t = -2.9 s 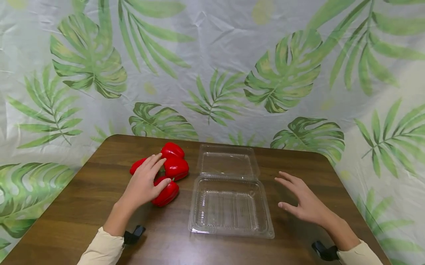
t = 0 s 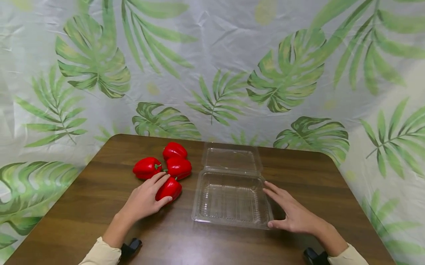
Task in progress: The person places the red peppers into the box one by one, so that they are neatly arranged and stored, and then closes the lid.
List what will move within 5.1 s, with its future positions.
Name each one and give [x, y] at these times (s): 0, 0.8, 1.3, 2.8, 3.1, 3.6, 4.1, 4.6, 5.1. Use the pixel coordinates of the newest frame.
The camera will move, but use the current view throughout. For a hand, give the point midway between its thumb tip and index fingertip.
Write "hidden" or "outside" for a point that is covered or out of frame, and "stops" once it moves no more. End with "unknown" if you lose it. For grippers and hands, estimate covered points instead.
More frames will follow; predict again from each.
red bell pepper: [167, 190] [165, 193] [163, 195] [158, 185] [158, 182] [166, 176] [179, 171] [202, 175] [212, 179]
left hand: [174, 185] [172, 191] [170, 192] [164, 184] [164, 180] [172, 176] [189, 173] [209, 175] [219, 179]

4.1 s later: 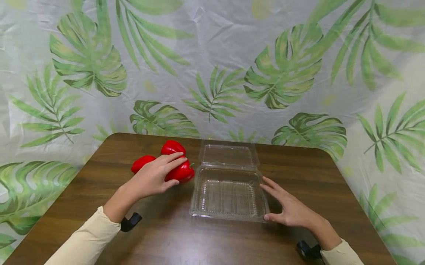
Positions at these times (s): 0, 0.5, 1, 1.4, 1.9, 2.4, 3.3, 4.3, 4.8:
red bell pepper: [177, 169] [200, 173] [210, 177] [215, 181] [225, 184] [230, 188] [235, 188] [243, 184] [243, 184]
left hand: [186, 171] [206, 173] [216, 177] [223, 181] [232, 184] [237, 188] [242, 186] [250, 185] [249, 184]

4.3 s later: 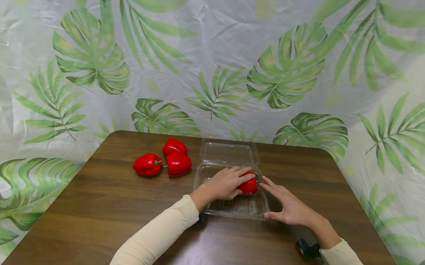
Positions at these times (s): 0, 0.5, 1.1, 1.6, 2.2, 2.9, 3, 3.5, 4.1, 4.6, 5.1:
red bell pepper: [147, 165] [147, 165] [147, 165] [147, 165] [149, 165] [149, 168] [149, 168] [146, 169] [146, 157] [162, 155] [187, 171]
left hand: [251, 184] [251, 183] [241, 175] [182, 155] [154, 163] [155, 164] [155, 164] [151, 166] [151, 155] [165, 154] [191, 171]

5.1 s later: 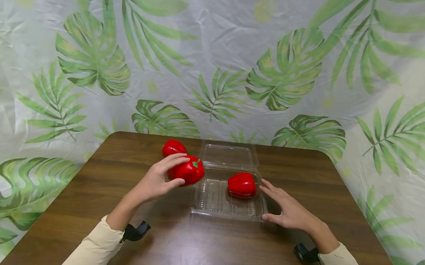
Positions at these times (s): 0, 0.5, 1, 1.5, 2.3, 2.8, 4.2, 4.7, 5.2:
red bell pepper: [187, 170] [208, 185] [226, 196] [230, 197] [235, 202] [239, 203] stops
left hand: [190, 171] [212, 185] [231, 196] [235, 197] [240, 199] [241, 199] [241, 198] [243, 200] [245, 200]

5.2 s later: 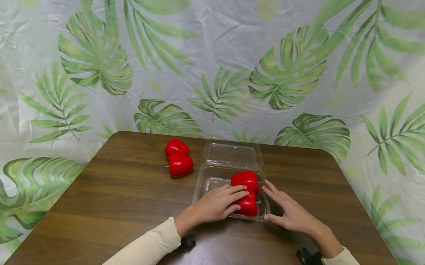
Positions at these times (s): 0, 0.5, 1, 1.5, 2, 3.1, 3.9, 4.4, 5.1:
red bell pepper: [181, 165] [181, 165] [181, 165] [181, 165] [181, 165] [178, 169] [180, 172] [177, 177] [178, 178]
left hand: [247, 200] [245, 199] [235, 193] [190, 160] [178, 158] [174, 164] [183, 165] [180, 170] [187, 178]

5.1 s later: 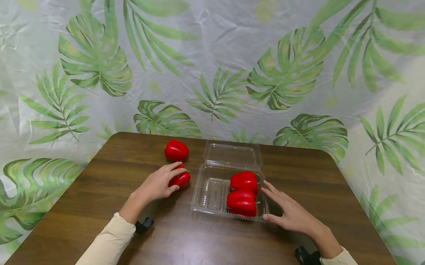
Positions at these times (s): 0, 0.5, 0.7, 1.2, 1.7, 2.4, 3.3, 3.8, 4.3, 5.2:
red bell pepper: [177, 178] [177, 178] [176, 179] [175, 178] [175, 171] [190, 164] [208, 172] [212, 173] [214, 175] [216, 180]
left hand: [186, 178] [184, 178] [184, 179] [183, 179] [182, 171] [197, 168] [215, 176] [217, 176] [219, 178] [222, 184]

